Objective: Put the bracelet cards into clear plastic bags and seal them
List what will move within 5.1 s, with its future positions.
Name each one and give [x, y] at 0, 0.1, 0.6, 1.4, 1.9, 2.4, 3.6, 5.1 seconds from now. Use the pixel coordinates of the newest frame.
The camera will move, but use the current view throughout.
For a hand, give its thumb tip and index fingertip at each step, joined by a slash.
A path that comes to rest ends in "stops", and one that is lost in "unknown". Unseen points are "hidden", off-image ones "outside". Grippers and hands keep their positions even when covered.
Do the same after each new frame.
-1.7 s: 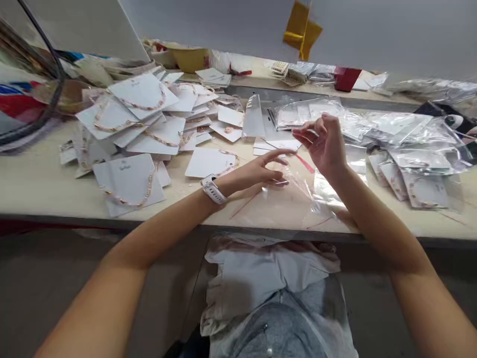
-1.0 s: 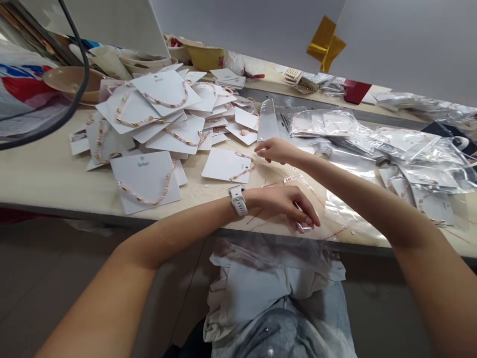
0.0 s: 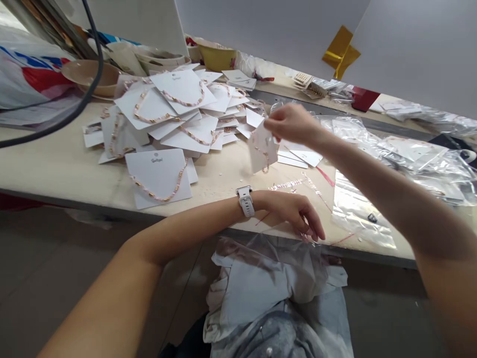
white card with pink bracelet: [262, 147] [289, 146] [342, 158] [364, 132] [352, 157] [327, 181] [456, 238] [316, 233]
clear plastic bag: [287, 249] [289, 250] [293, 218] [306, 212] [310, 213] [306, 204] [392, 147] [306, 211]
left hand: [308, 238]/[326, 244] [313, 239]/[328, 243] [329, 186]/[328, 184] [323, 184]/[325, 165] [317, 186]/[325, 163] [315, 156]/[324, 153] [409, 107]/outside [309, 167]/[316, 157]
right hand: [263, 128]/[270, 136] [282, 120]/[286, 126] [362, 137]/[351, 146] [369, 120]/[376, 143] [354, 144]/[360, 159] [328, 151]/[326, 141] outside [346, 132]/[344, 137]

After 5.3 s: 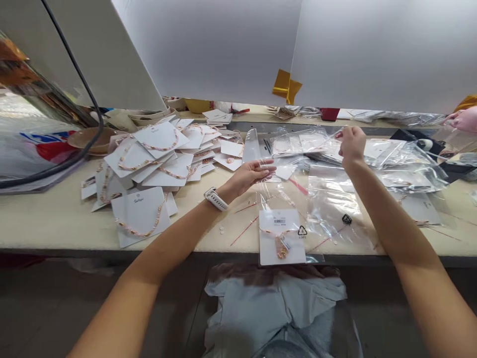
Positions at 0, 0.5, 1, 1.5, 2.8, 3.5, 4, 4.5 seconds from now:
white card with pink bracelet: [282, 237] [276, 223] [276, 224] [280, 208] stops
clear plastic bag: [283, 214] [277, 202] [278, 202] [279, 192] [280, 200] [282, 208] stops
left hand: [269, 174]/[274, 163] [264, 167]/[268, 157] [263, 161]/[269, 153] [260, 161]/[262, 162] [262, 182]/[270, 176] [261, 221]/[277, 214] [263, 219]/[278, 219] [264, 222]/[279, 220]

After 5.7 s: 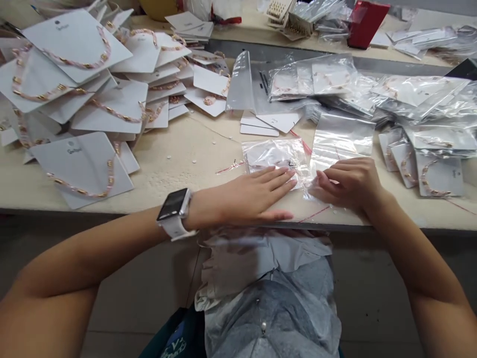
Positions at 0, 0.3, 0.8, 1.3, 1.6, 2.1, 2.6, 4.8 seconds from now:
white card with pink bracelet: [272, 162] [271, 169] [276, 154] [346, 135] [380, 118] [437, 90] [408, 93] hidden
clear plastic bag: [274, 161] [274, 167] [278, 152] [348, 136] [382, 118] [437, 90] [408, 93] hidden
stack of clear plastic bags: [341, 147] [341, 147] [341, 147] [341, 147] [341, 147] [341, 147] [342, 170] [330, 185]
left hand: [289, 209]/[295, 179] [266, 148]/[256, 142] [284, 119]/[277, 122] [331, 125]/[333, 117] [345, 162]/[339, 155] [258, 107]/[257, 114] [246, 115]/[248, 119] [273, 101]/[252, 112]
right hand: [317, 173]/[333, 188] [328, 158]/[336, 178] [342, 143]/[341, 165] [361, 126]/[326, 164] [320, 151]/[335, 163] [443, 69]/[427, 102] [332, 151]/[339, 145] [412, 144]/[398, 134]

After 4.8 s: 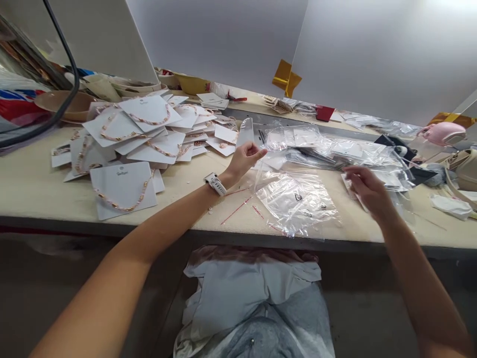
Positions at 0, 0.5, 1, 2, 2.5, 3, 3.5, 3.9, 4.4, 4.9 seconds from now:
white card with pink bracelet: [226, 133] [226, 133] [226, 133] [226, 133] [226, 133] [218, 118] [251, 160] [260, 180] [289, 153] [280, 118]
clear plastic bag: [277, 189] [283, 190] [284, 185] [267, 175] [269, 179] [268, 183] [278, 193] [280, 196] [282, 188] [280, 183]
left hand: [269, 150]/[255, 156] [276, 155]/[263, 160] [271, 149]/[260, 155] [246, 146]/[244, 149] [247, 156]/[247, 151] [251, 161]/[250, 153] [270, 159]/[272, 153] [267, 170]/[271, 162] [261, 159]/[262, 158] [259, 160]/[264, 153]
right hand: [354, 179]/[347, 173] [406, 332]/[394, 298] [367, 258]/[355, 228] [310, 198]/[310, 200] [240, 138]/[240, 132] [225, 112]/[225, 117] [265, 176]/[253, 173] [274, 162]/[274, 150] [295, 145]/[299, 143] [302, 132]/[291, 115]

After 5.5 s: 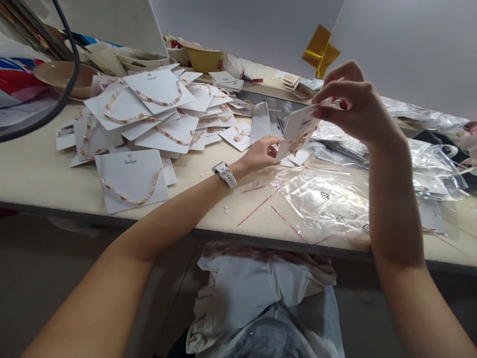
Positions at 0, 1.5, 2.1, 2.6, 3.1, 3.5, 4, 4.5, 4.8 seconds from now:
white card with pink bracelet: [298, 131] [291, 139] [279, 130] [274, 128] [289, 160] [308, 97] [330, 190] [310, 180] [300, 172]
clear plastic bag: [302, 182] [303, 184] [296, 175] [292, 172] [290, 159] [309, 58] [319, 153] [301, 157] [296, 149]
left hand: [282, 163]/[287, 147] [289, 145]/[290, 141] [275, 133]/[282, 132] [270, 129]/[272, 129] [256, 105]/[279, 106] outside [321, 75]/[322, 68] [310, 111]/[312, 113] [306, 104]/[305, 94]
right hand: [308, 114]/[307, 112] [294, 119]/[289, 111] [283, 155]/[288, 151] [284, 153]/[286, 155] [287, 134]/[288, 136] [334, 48]/[325, 57] [336, 103]/[331, 108] [307, 106]/[301, 110] [295, 98]/[288, 94]

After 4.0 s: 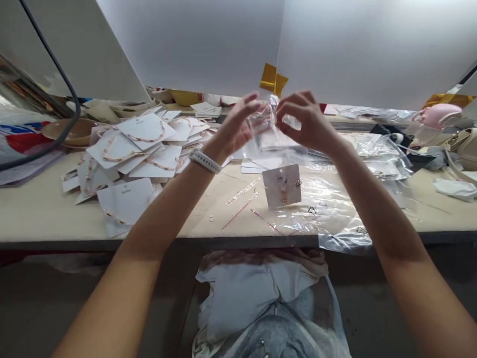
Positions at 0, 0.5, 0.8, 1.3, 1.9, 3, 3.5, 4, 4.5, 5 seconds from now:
white card with pink bracelet: [282, 186] [274, 183] [269, 178] [261, 179] [262, 188] [254, 188] [256, 170] [261, 204] stops
clear plastic bag: [277, 159] [268, 164] [265, 158] [263, 155] [268, 161] [249, 164] [250, 124] [263, 177] [265, 182] [266, 178]
left hand: [262, 103]/[263, 98] [265, 128]/[270, 128] [263, 122]/[263, 114] [264, 129]/[272, 114] [262, 144]/[271, 130] [229, 131]/[234, 125] [218, 97]/[231, 84] [257, 131]/[264, 135] [256, 145]/[260, 146] [251, 139]/[257, 144]
right hand: [276, 121]/[276, 125] [263, 124]/[261, 127] [254, 119]/[249, 117] [256, 104]/[263, 108] [361, 86]/[362, 96] [284, 167]/[277, 156] [261, 142]/[260, 147] [281, 171]/[276, 177] [292, 150]/[288, 150] [289, 145]/[290, 149]

